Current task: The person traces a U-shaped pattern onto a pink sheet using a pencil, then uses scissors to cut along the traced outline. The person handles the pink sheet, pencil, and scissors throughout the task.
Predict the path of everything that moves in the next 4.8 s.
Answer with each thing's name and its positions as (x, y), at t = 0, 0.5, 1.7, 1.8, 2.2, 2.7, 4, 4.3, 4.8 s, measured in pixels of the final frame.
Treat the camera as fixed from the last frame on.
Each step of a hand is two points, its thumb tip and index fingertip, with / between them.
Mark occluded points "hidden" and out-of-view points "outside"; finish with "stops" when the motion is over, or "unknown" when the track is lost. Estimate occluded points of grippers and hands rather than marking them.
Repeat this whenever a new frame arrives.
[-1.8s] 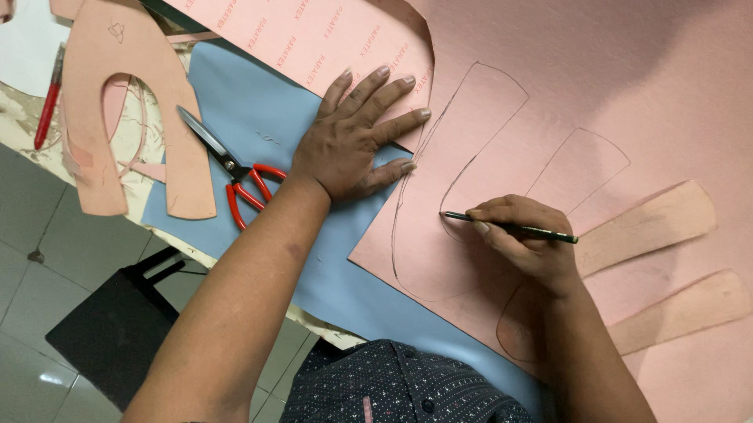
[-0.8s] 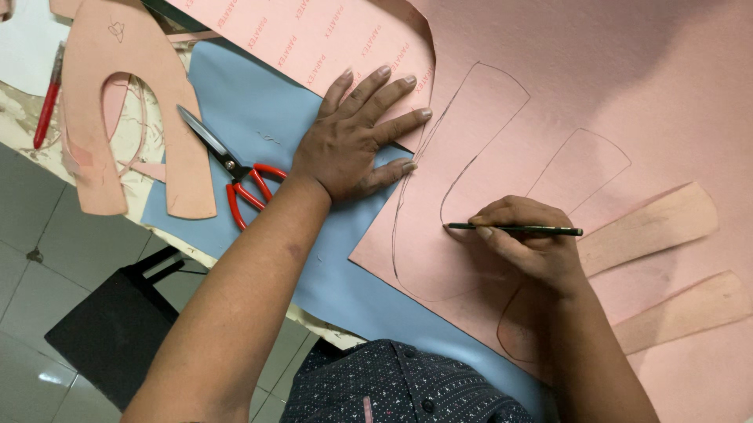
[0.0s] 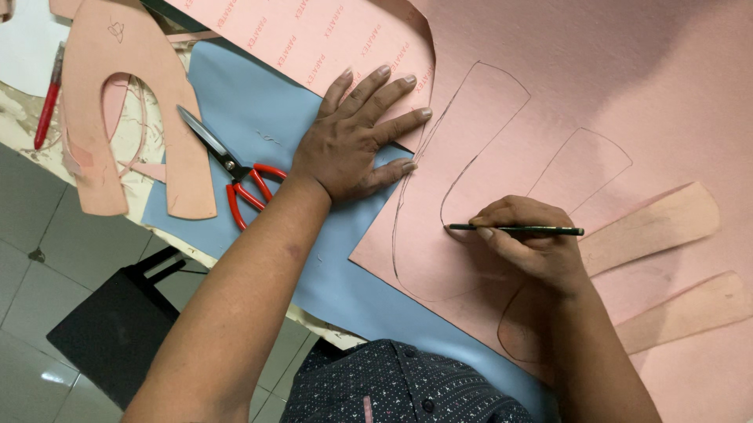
dark green pencil: (514, 229) (512, 227) (515, 218) (516, 218) (519, 215) (516, 219) (529, 208) (534, 204) (537, 201)
right hand: (485, 233)/(479, 223) (481, 229)/(476, 217) (489, 215)/(484, 204) (489, 214)/(484, 203) (492, 208)/(488, 198) (489, 215)/(484, 202) (503, 194)/(501, 181) (509, 189)/(506, 175) (514, 185)/(509, 170)

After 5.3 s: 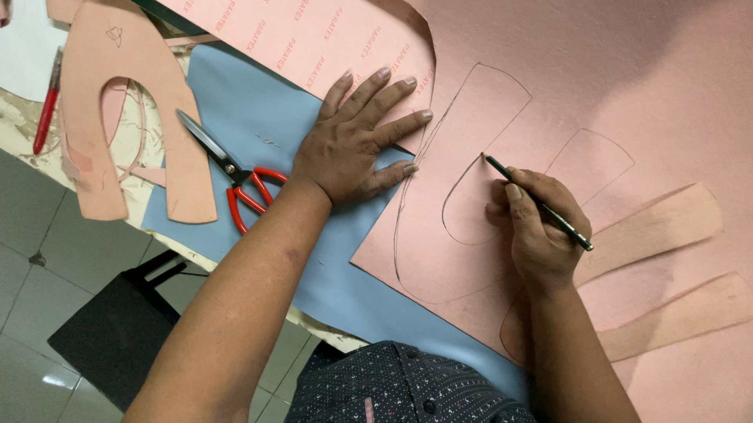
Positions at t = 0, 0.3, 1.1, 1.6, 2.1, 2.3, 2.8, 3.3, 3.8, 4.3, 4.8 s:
dark green pencil: (538, 201) (536, 204) (522, 216) (613, 226) (588, 236) (590, 225) (586, 228) (530, 290) (551, 257) hidden hidden
left hand: (419, 172)/(429, 116) (419, 170)/(428, 115) (418, 171)/(428, 114) (407, 167)/(419, 113) (401, 167)/(409, 114) (401, 168)/(408, 117) (402, 170)/(408, 116) (400, 168)/(410, 115) (405, 162)/(418, 107) (434, 171)/(461, 109) (396, 258)/(433, 219)
right hand: (514, 187)/(512, 172) (513, 190)/(507, 176) (495, 208)/(492, 197) (569, 206)/(587, 203) (545, 212)/(548, 208) (538, 206)/(543, 199) (536, 209)/(539, 203) (497, 269)/(495, 256) (530, 246)/(510, 249) (581, 210)/(549, 212) unknown

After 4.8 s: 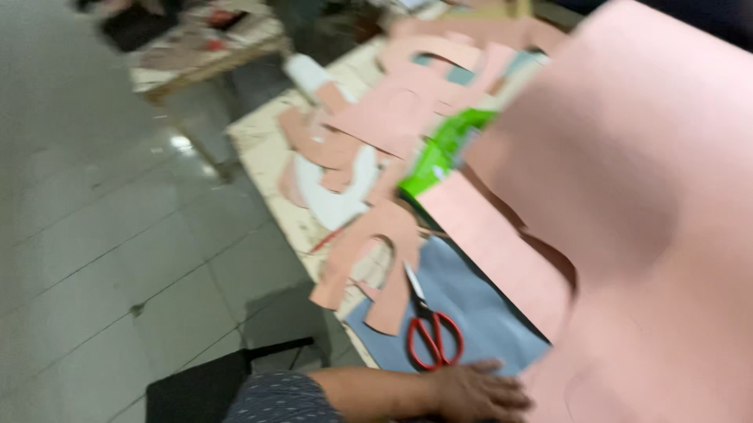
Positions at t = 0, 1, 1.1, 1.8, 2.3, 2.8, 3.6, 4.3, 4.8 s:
left hand: outside/(527, 415) outside outside unknown

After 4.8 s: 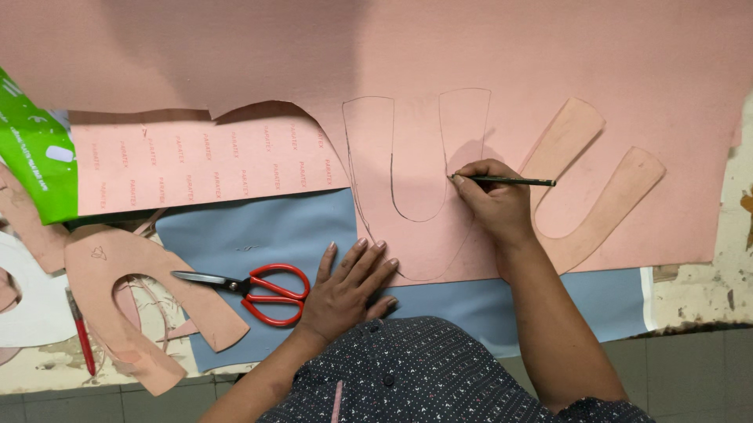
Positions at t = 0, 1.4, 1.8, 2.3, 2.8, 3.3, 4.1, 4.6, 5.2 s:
dark green pencil: (501, 180) (500, 195) (499, 199) (498, 201) (496, 206) (496, 207) (493, 212) stops
right hand: (457, 181)/(459, 177) (456, 194)/(459, 190) (455, 195)/(459, 192) (455, 199)/(458, 196) (453, 204)/(456, 201) (453, 204)/(456, 201) (450, 209)/(455, 206) stops

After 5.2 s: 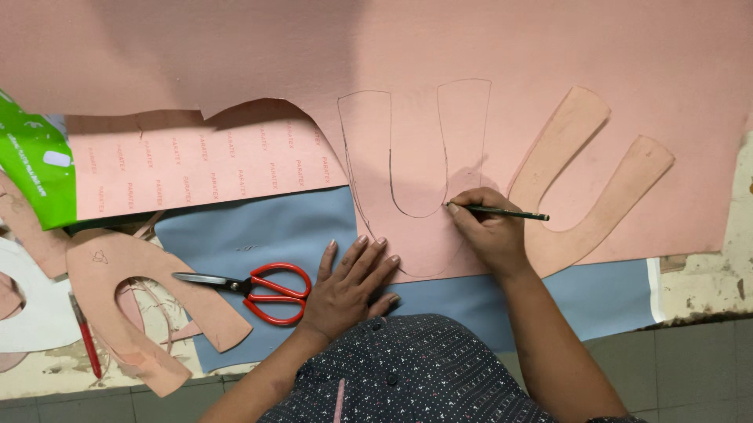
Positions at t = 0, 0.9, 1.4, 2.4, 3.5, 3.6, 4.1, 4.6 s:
dark green pencil: (497, 211) (495, 217) (490, 221) (496, 217) (488, 219) (503, 214) (501, 197) (501, 198)
right hand: (453, 207)/(456, 203) (452, 210)/(455, 206) (447, 215)/(450, 210) (454, 207)/(456, 203) (447, 216)/(449, 211) (457, 206)/(458, 200) (458, 190)/(462, 186) (457, 193)/(460, 190)

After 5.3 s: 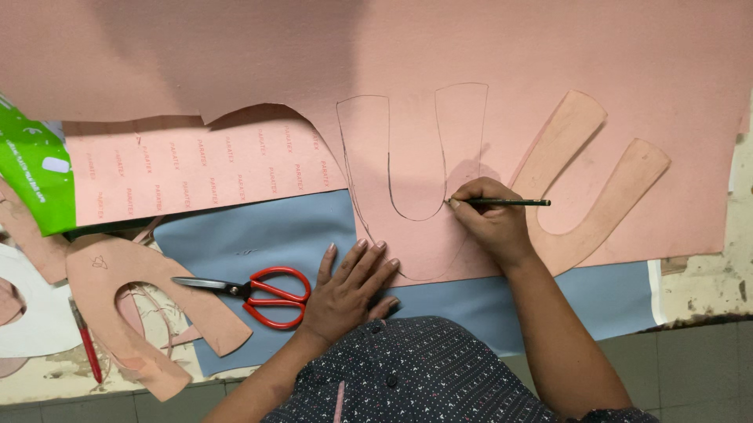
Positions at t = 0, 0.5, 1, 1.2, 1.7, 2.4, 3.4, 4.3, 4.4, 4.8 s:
dark green pencil: (498, 202) (500, 201) (507, 181) (502, 166) (499, 157) (500, 162) (501, 180) (500, 199) (499, 201) (496, 211)
right hand: (453, 203)/(456, 201) (455, 202)/(460, 199) (463, 174)/(465, 168) (457, 160)/(461, 155) (455, 151)/(459, 147) (455, 157)/(458, 154) (455, 177)/(458, 173) (455, 196)/(457, 192) (455, 199)/(457, 195) (453, 209)/(456, 205)

